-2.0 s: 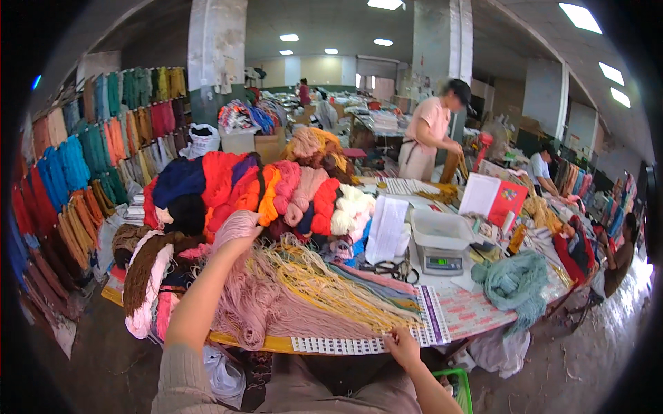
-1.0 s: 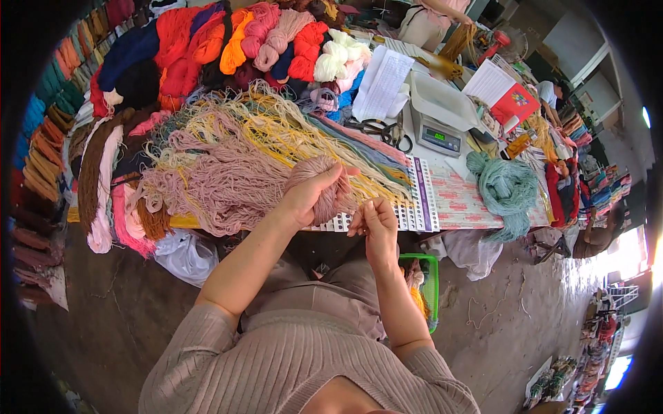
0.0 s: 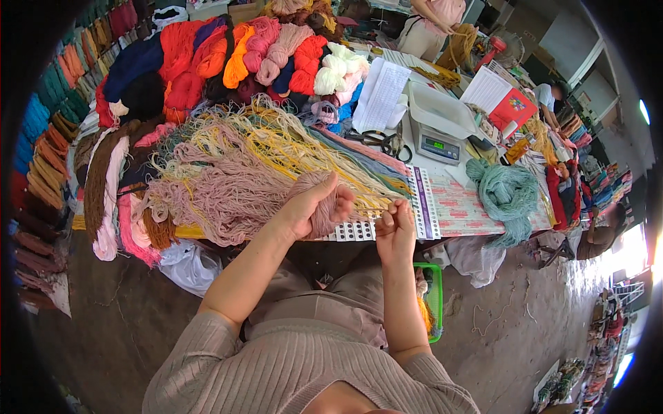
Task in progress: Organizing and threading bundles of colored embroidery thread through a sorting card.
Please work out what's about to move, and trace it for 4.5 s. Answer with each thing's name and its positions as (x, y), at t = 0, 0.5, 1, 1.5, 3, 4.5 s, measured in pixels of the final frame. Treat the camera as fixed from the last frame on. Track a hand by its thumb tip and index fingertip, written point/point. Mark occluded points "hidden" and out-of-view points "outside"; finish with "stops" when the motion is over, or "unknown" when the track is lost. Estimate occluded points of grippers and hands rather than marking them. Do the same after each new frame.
large dusty pink thread bundle: (294, 198) (298, 201) (295, 196) (293, 197) (181, 146) (315, 201)
thin bunch of pink strands: hidden hidden hidden hidden (453, 273) (397, 245)
left hand: (335, 175)/(350, 198) (340, 184)/(361, 193) (334, 176)/(351, 183) (329, 173)/(349, 194) (113, 81)/(118, 79) (381, 220)/(382, 223)
right hand: (401, 203)/(392, 205) (358, 209)/(355, 212) (369, 210)/(365, 214) (390, 203)/(381, 204) (518, 289)/(513, 288) (384, 220)/(381, 222)

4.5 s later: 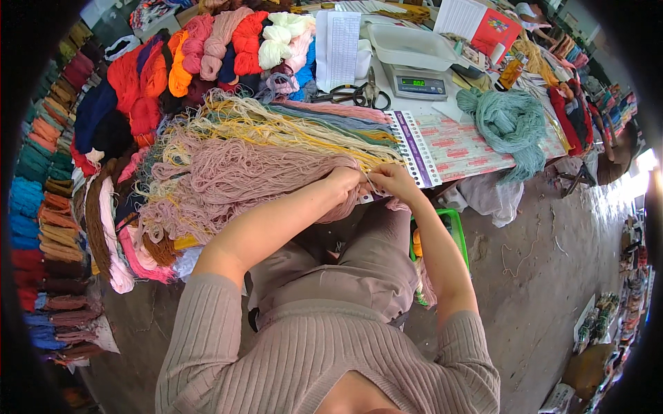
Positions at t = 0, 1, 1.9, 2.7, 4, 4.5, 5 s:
thin bunch of pink strands: (394, 201) (386, 205) (359, 180) (359, 180) hidden hidden hidden
left hand: (370, 178)/(372, 180) (363, 174)/(368, 170) (338, 163)/(328, 141) (347, 178)/(355, 151) (327, 153)/(349, 157) stops
right hand: (372, 178)/(371, 180) (379, 172)/(380, 168) (382, 179)/(386, 176) (367, 188)/(374, 176) (354, 178)/(348, 181) (365, 180)/(358, 191) (371, 181)/(361, 193)

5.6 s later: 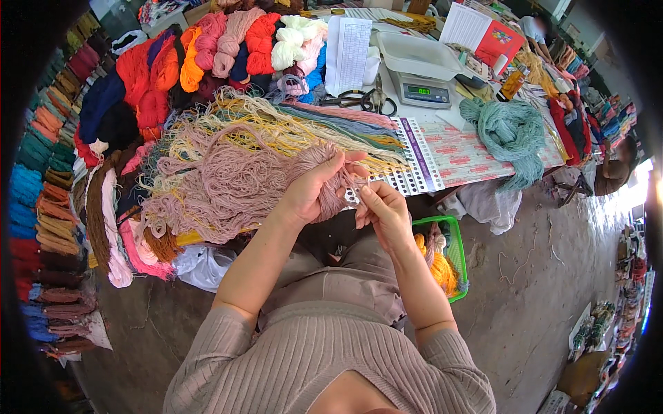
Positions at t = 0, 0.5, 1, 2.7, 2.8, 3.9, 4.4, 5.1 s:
large dusty pink thread bundle: (297, 176) (297, 176) (297, 176) (296, 177) (296, 177) (164, 133) (298, 181) (306, 172)
thin bunch of pink strands: hidden hidden hidden hidden hidden (490, 268) (409, 216) (409, 212)
left hand: (338, 152)/(361, 156) (338, 153)/(360, 156) (339, 151)/(362, 155) (336, 152)/(355, 158) (336, 152)/(355, 158) (115, 75)/(129, 60) (369, 170)/(375, 182) (379, 182)/(380, 186)
right hand: (369, 188)/(363, 199) (376, 185)/(368, 197) (373, 188)/(364, 201) (379, 181)/(371, 190) (380, 180)/(371, 190) (538, 233)/(536, 227) (384, 180)/(387, 184) (386, 178)/(387, 178)

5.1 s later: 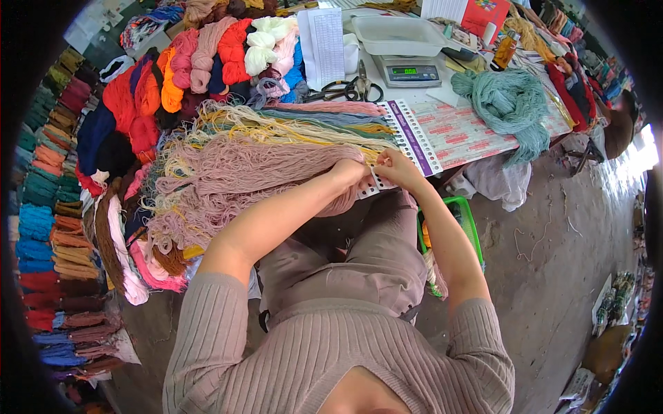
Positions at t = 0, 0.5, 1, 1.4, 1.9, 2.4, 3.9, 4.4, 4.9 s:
large dusty pink thread bundle: (295, 173) (303, 173) (308, 173) (297, 169) (287, 176) (290, 173) (279, 182) (270, 178) (266, 180)
thin bunch of pink strands: (407, 199) (365, 172) (372, 166) (361, 164) (359, 171) (350, 173) hidden hidden hidden
left hand: (372, 172)/(374, 176) (353, 163)/(353, 168) (370, 173)/(373, 169) (332, 148)/(337, 152) (341, 160)/(327, 133) (329, 157)/(319, 127) (327, 153)/(351, 154) (302, 143)/(329, 145) (299, 140)/(327, 149)
right hand: (377, 167)/(380, 166) (370, 170)/(376, 166) (378, 163)/(379, 159) (368, 177)/(371, 169) (386, 170)/(389, 167) (372, 180)/(377, 166) (329, 181)/(330, 178) (355, 172)/(348, 185) (356, 170)/(348, 184)

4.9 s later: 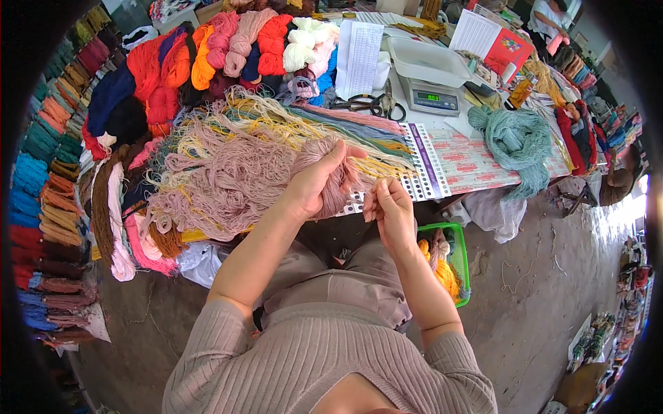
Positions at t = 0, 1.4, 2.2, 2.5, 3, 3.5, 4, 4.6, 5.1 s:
right hand: (385, 181)/(375, 192) (404, 170)/(394, 172) (377, 181)/(375, 188) (378, 180)/(375, 188) stops

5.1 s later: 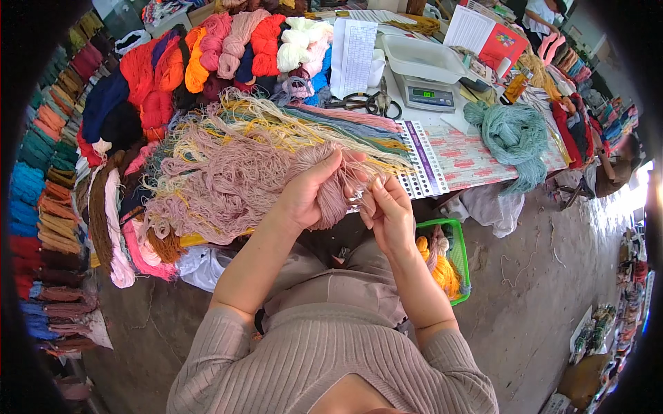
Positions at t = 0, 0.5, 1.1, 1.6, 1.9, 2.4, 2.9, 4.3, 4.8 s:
large dusty pink thread bundle: (295, 179) (281, 179) (179, 164) (279, 159) (311, 180) (318, 176) (317, 176) (329, 177) (289, 167)
thin bunch of pink strands: hidden (355, 187) (464, 229) (485, 248) (419, 224) (434, 272) (433, 272) (391, 181) (366, 179)
left hand: (336, 151)/(360, 156) (325, 152)/(336, 176) (94, 114)/(98, 112) (326, 114)/(337, 119) (384, 171)/(388, 183) (405, 185)/(402, 188) (395, 181)/(397, 186) (386, 166)/(388, 178) (335, 149)/(322, 135)
right hand: (380, 179)/(373, 188) (372, 191)/(369, 196) (559, 255)/(554, 254) (429, 187)/(433, 180) (397, 182)/(398, 186) (403, 177)/(403, 183) (397, 181)/(399, 183) (392, 185)/(394, 181) (398, 187)/(403, 186)

